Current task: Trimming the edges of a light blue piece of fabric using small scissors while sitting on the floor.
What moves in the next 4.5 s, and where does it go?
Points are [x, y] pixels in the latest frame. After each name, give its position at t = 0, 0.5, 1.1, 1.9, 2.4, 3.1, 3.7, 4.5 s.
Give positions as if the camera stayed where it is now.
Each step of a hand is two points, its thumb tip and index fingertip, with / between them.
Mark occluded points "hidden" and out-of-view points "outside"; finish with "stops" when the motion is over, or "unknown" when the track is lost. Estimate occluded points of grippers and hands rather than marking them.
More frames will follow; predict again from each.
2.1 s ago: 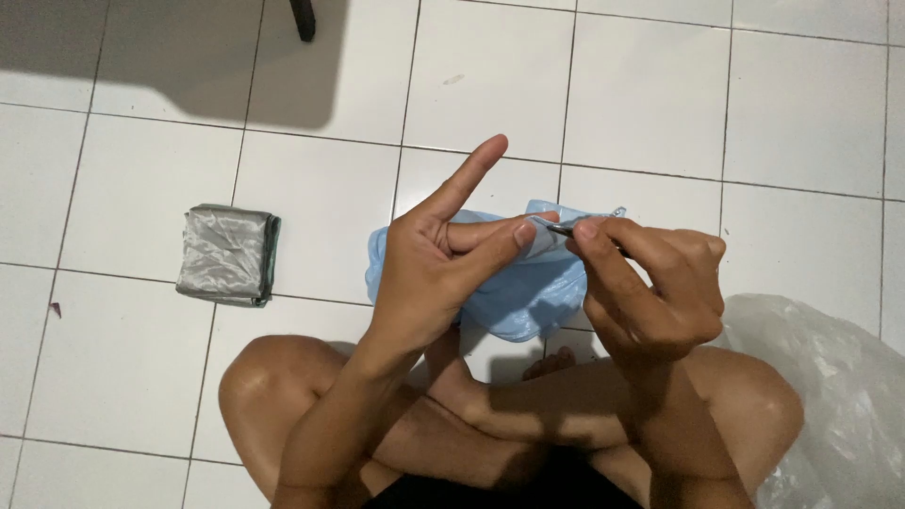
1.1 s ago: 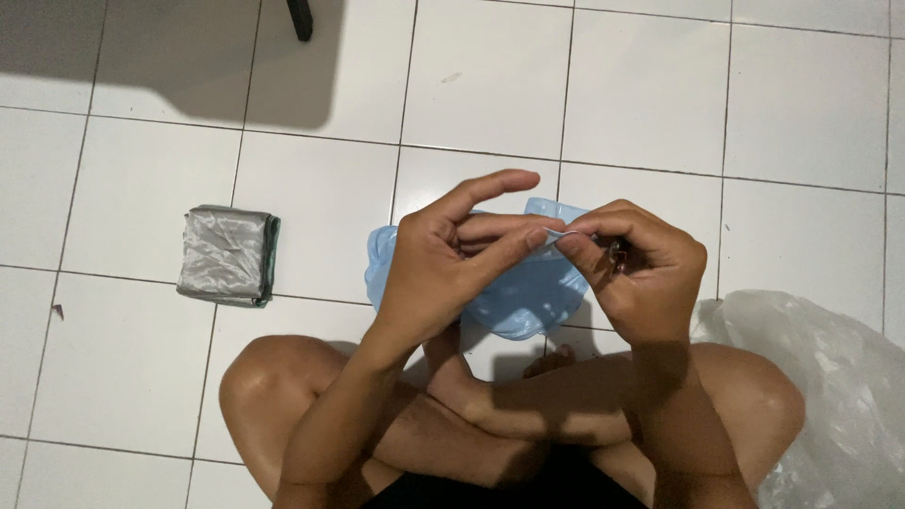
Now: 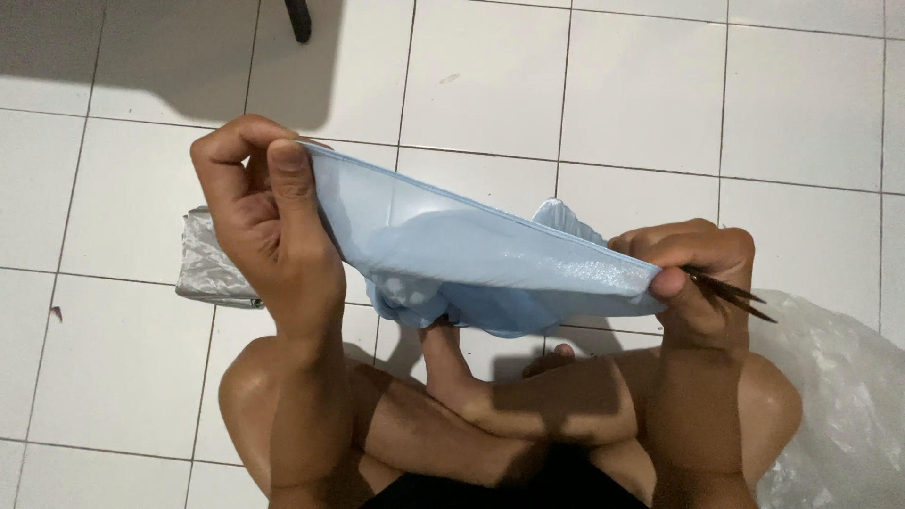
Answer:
light blue fabric: [474, 262] [468, 260] [562, 294] [544, 300] [521, 289] [515, 286] [542, 286] [529, 278]
small black scissors: [718, 288] [729, 309] [719, 300] [757, 283] [743, 289] [723, 291] [782, 274] [776, 282]
left hand: [284, 147]/[284, 138] [278, 163]/[271, 149] [555, 271]/[548, 296] [542, 264]/[560, 281] [574, 326]/[551, 283] [566, 305]/[561, 284] [489, 266]/[500, 267] [444, 227]/[467, 234]
right hand: [669, 285]/[643, 289] [678, 307]/[650, 311] [645, 281]/[634, 290] [689, 254]/[669, 261] [677, 269]/[657, 275] [658, 272]/[639, 277] [720, 248]/[692, 264] [709, 258]/[686, 270]

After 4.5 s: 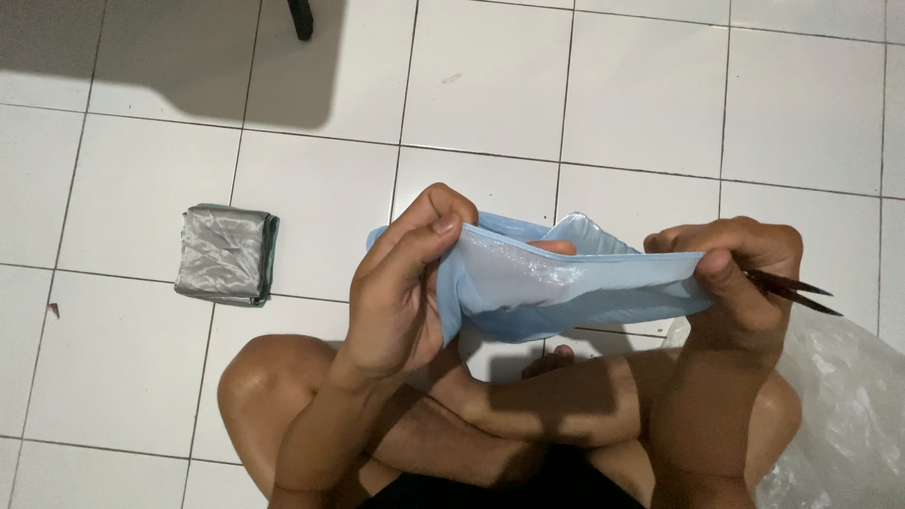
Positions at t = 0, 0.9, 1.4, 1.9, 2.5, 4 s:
light blue fabric: [530, 280] [534, 272] [520, 306] [488, 280] [486, 285] [528, 298]
small black scissors: [778, 286] [734, 198] [635, 306] [625, 279] [578, 270] [636, 263]
left hand: [445, 228]/[468, 235] [486, 257]/[485, 234] [550, 269]/[568, 260] [547, 277]/[548, 265] [542, 281]/[547, 263] [557, 257]/[560, 224]
right hand: [710, 261]/[688, 273] [692, 173]/[707, 145] [568, 268]/[579, 270] [564, 292]/[578, 225] [566, 284]/[570, 247] [580, 252]/[576, 249]

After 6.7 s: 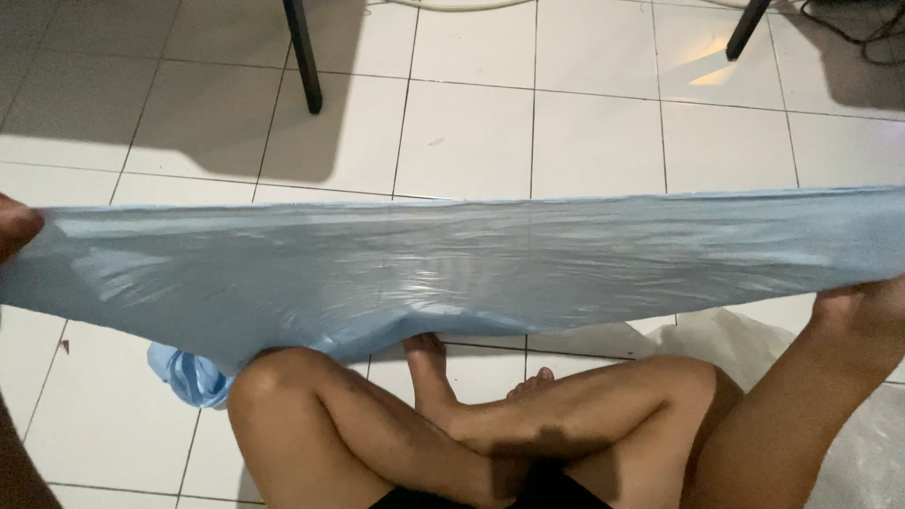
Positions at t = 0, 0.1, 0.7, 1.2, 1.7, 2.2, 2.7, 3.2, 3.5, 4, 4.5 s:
light blue fabric: [424, 276] [407, 282] [311, 296] [286, 270] [266, 278] [260, 275] [417, 287] [415, 278] [417, 278] [419, 279] [416, 269]
small black scissors: hidden hidden [687, 250] [783, 226] hidden hidden hidden hidden hidden hidden hidden
left hand: [47, 200]/[53, 210] [180, 238]/[178, 200] [503, 291]/[511, 288] [409, 312]/[413, 306] [410, 286]/[399, 258] [406, 283]/[410, 274] [392, 272]/[383, 254] [367, 247]/[379, 233] [373, 255]/[375, 239] [358, 245]/[361, 242] [334, 212]/[338, 216]
right hand: outside/[902, 193] [846, 209]/[836, 199] [629, 226]/[619, 224] [726, 201]/[719, 221] [806, 199]/[780, 198] [850, 218]/[807, 218] [837, 209]/[809, 195] [805, 210]/[794, 181] [809, 213]/[803, 180] [823, 214]/[807, 176] [793, 186]/[799, 162]

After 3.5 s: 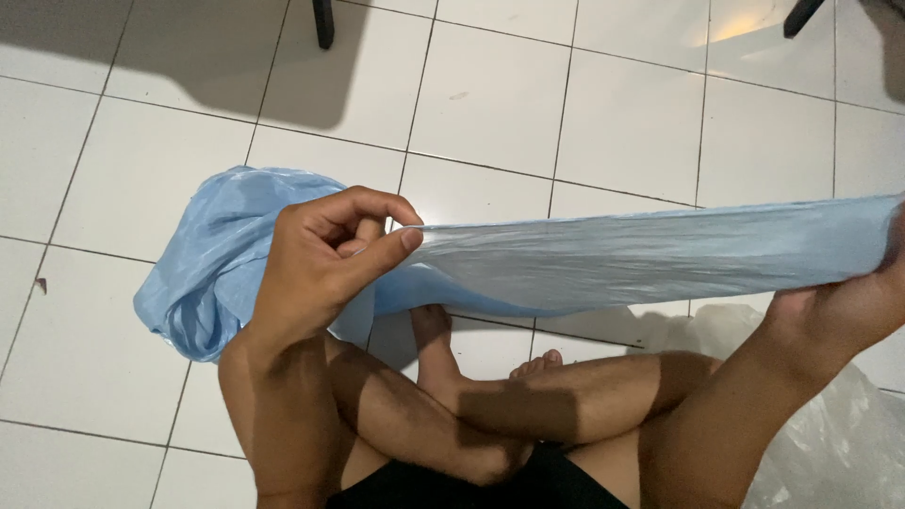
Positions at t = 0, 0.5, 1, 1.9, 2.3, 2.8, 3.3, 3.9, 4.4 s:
light blue fabric: [452, 269] [453, 269] [452, 258] [473, 270] [310, 259] [303, 258] [308, 255] [303, 258] [308, 263]
small black scissors: hidden hidden hidden hidden [701, 237] [571, 270] [611, 275] [615, 286] [589, 276]
left hand: [412, 243]/[415, 224] [394, 230]/[397, 225] [370, 189]/[371, 191] [465, 236]/[458, 218] [466, 242]/[464, 256] [478, 258]/[475, 274] [507, 264]/[488, 258] [524, 281]/[509, 259] [495, 275]/[506, 272]
right hand: outside outside [899, 207]/[904, 178] [882, 207]/[865, 195] [671, 195]/[684, 177] [509, 254]/[513, 244] [569, 250]/[568, 247] [569, 254]/[577, 252] [541, 287]/[572, 227]

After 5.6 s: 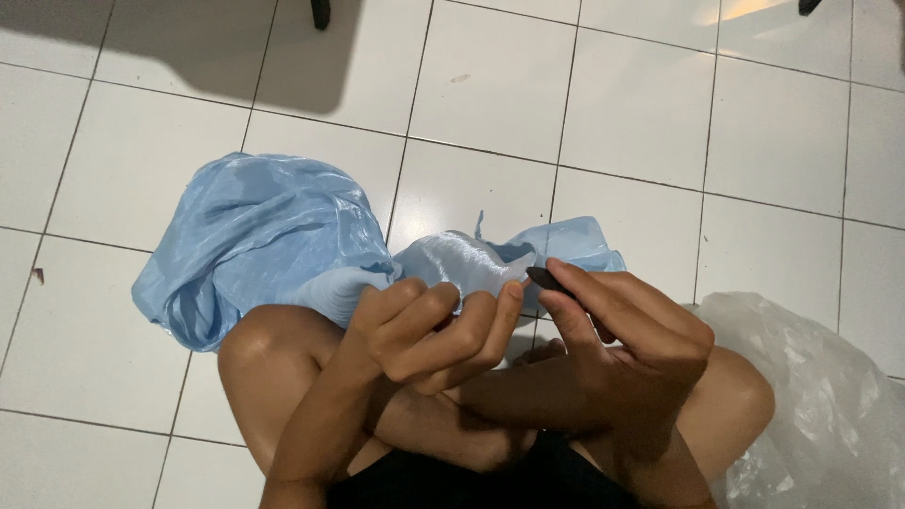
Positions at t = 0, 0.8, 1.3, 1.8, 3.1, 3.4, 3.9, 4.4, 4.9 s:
light blue fabric: [318, 254] [320, 250] [460, 288] [457, 277] [312, 237] [468, 281] [470, 261] [463, 266] [458, 261]
small black scissors: [554, 283] [645, 231] [788, 233] [845, 213] [643, 261] [740, 236] [865, 235] [857, 236] [850, 237]
left hand: [508, 302]/[522, 286] [508, 282]/[502, 280] [446, 268]/[449, 265] [408, 221]/[411, 238] [481, 294]/[484, 289] [446, 290]/[444, 290] [439, 303]/[423, 289] [438, 318]/[412, 302] [374, 201]/[364, 180]
right hand: [542, 295]/[559, 266] [613, 241]/[603, 249] [732, 221]/[714, 212] [779, 199]/[764, 198] [591, 268]/[578, 276] [687, 247]/[665, 258] [820, 231]/[802, 265] [870, 241]/[840, 241] [825, 224]/[797, 235]

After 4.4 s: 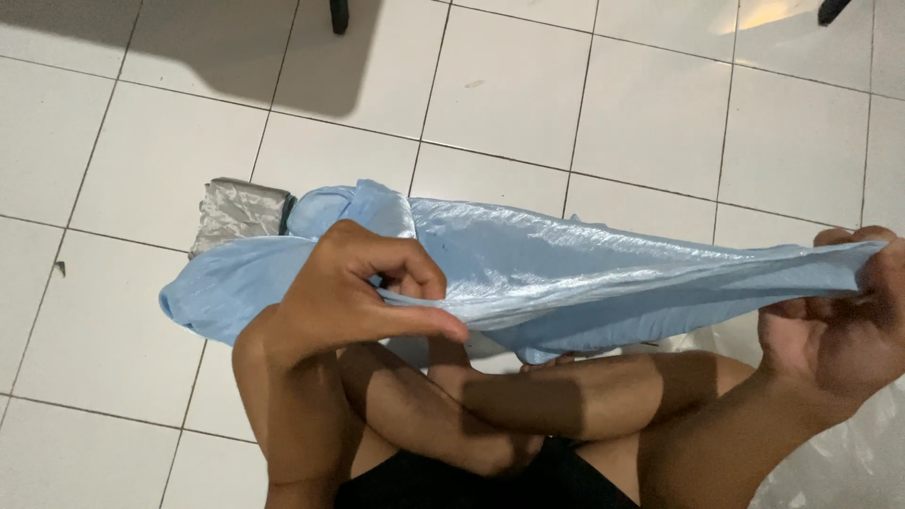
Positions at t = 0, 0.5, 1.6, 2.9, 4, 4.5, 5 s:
light blue fabric: [481, 271] [476, 267] [510, 271] [491, 266] [531, 266] [543, 264] [544, 263]
small black scissors: [881, 253] [873, 253] outside [780, 273] outside hidden hidden
left hand: [455, 322]/[431, 307] [396, 206]/[388, 185] [321, 243]/[313, 252] [459, 317]/[466, 310] [397, 320]/[410, 312] [373, 299]/[382, 302] [344, 277]/[352, 281]
right hand: [894, 258]/[863, 257] [847, 240]/[818, 249] [868, 274]/[855, 285] [733, 271]/[710, 282] outside/[873, 257] outside outside

